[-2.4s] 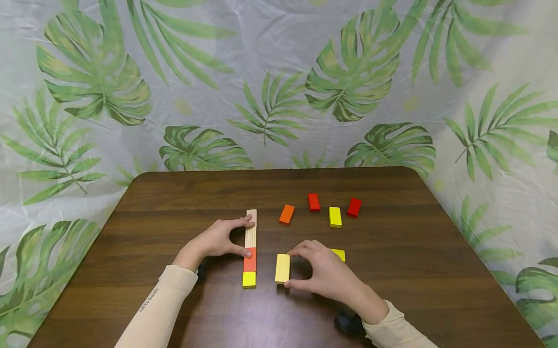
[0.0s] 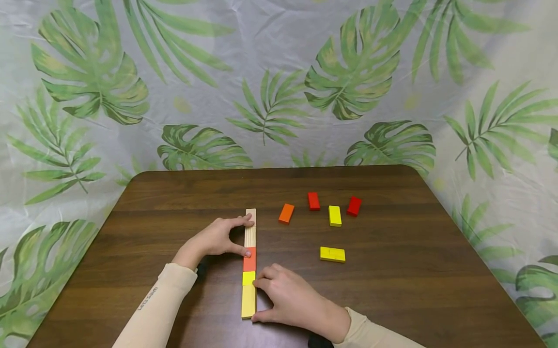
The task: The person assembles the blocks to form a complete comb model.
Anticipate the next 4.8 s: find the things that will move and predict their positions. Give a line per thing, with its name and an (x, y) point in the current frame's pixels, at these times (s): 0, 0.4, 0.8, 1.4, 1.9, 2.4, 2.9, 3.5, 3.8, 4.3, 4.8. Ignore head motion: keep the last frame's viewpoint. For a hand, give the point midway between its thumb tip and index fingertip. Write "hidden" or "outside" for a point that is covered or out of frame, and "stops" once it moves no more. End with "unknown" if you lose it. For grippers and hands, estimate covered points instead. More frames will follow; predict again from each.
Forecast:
pale yellow block: (248, 302) (249, 301) (250, 296) (252, 289) stops
small yellow square block: (248, 278) (248, 278) (250, 273) (252, 266) stops
right hand: (259, 300) (258, 299) (259, 295) (261, 288) (262, 288) (262, 288) (273, 275) (309, 248) (325, 245) (330, 248) (333, 253)

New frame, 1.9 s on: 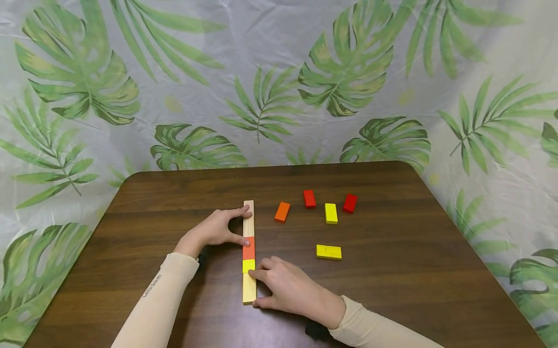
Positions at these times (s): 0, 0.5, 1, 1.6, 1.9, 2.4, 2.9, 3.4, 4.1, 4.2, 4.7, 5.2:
yellow block with dark grain: (329, 252) (329, 252) (329, 252) (329, 252) (329, 252) (326, 251) (324, 253) (320, 254) (319, 254) (319, 254) (312, 255) (289, 275)
right hand: (258, 287) (258, 287) (269, 274) (305, 246) (321, 243) (326, 246) (329, 251) (327, 253) (328, 252) (328, 252) (322, 254) (298, 275)

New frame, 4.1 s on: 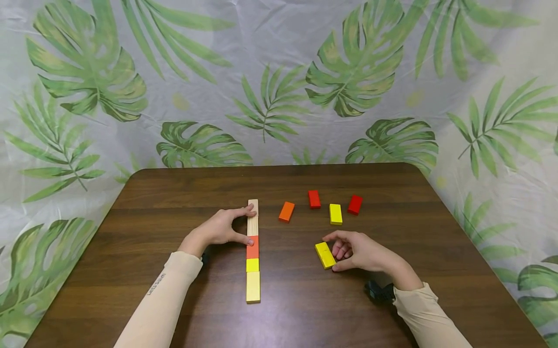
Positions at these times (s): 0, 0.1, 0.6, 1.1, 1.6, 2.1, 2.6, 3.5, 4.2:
yellow block with dark grain: (325, 255) (325, 255) (319, 256) (295, 275) (272, 302) (255, 313) (252, 317) stops
right hand: (333, 253) (333, 253) (326, 255) (303, 276) (279, 302) (264, 312) (260, 316) (261, 319) (264, 323)

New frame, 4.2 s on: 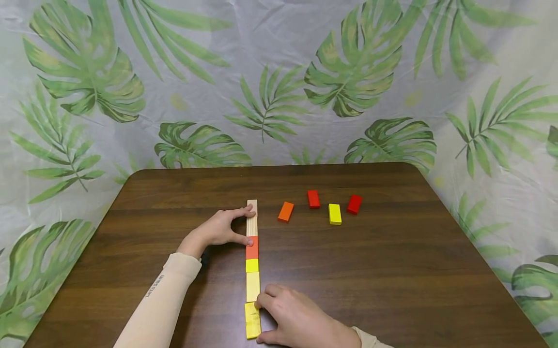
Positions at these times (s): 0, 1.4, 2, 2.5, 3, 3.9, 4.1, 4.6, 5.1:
orange block: (286, 212) (286, 212) (286, 212) (286, 212) (286, 212) (285, 212) (284, 211) (281, 202) (271, 200)
right hand: (263, 324) (264, 321) (270, 298) (293, 231) (296, 211) (294, 211) (296, 210) (293, 204) (283, 201)

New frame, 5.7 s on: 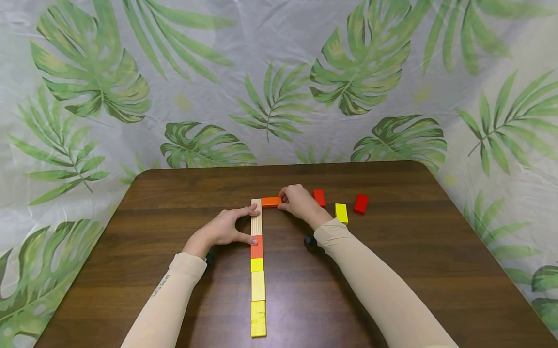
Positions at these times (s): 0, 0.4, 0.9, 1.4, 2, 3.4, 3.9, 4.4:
red block: (319, 198) (319, 198) (319, 198) (319, 198) (318, 198) (315, 199) (315, 200) (308, 201)
right hand: (284, 203) (284, 204) (291, 197) (311, 190) (324, 193) (324, 201) (325, 201) (317, 202)

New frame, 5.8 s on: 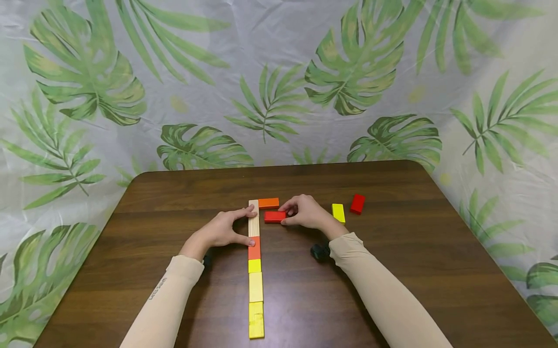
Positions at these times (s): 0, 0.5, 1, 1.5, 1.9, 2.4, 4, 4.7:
bright yellow block: (338, 213) (338, 213) (338, 213) (338, 213) (338, 213) (338, 213) (334, 215) (321, 218)
right hand: (286, 217) (282, 217) (280, 217) (280, 217) (281, 217) (296, 208) (338, 210) (333, 216)

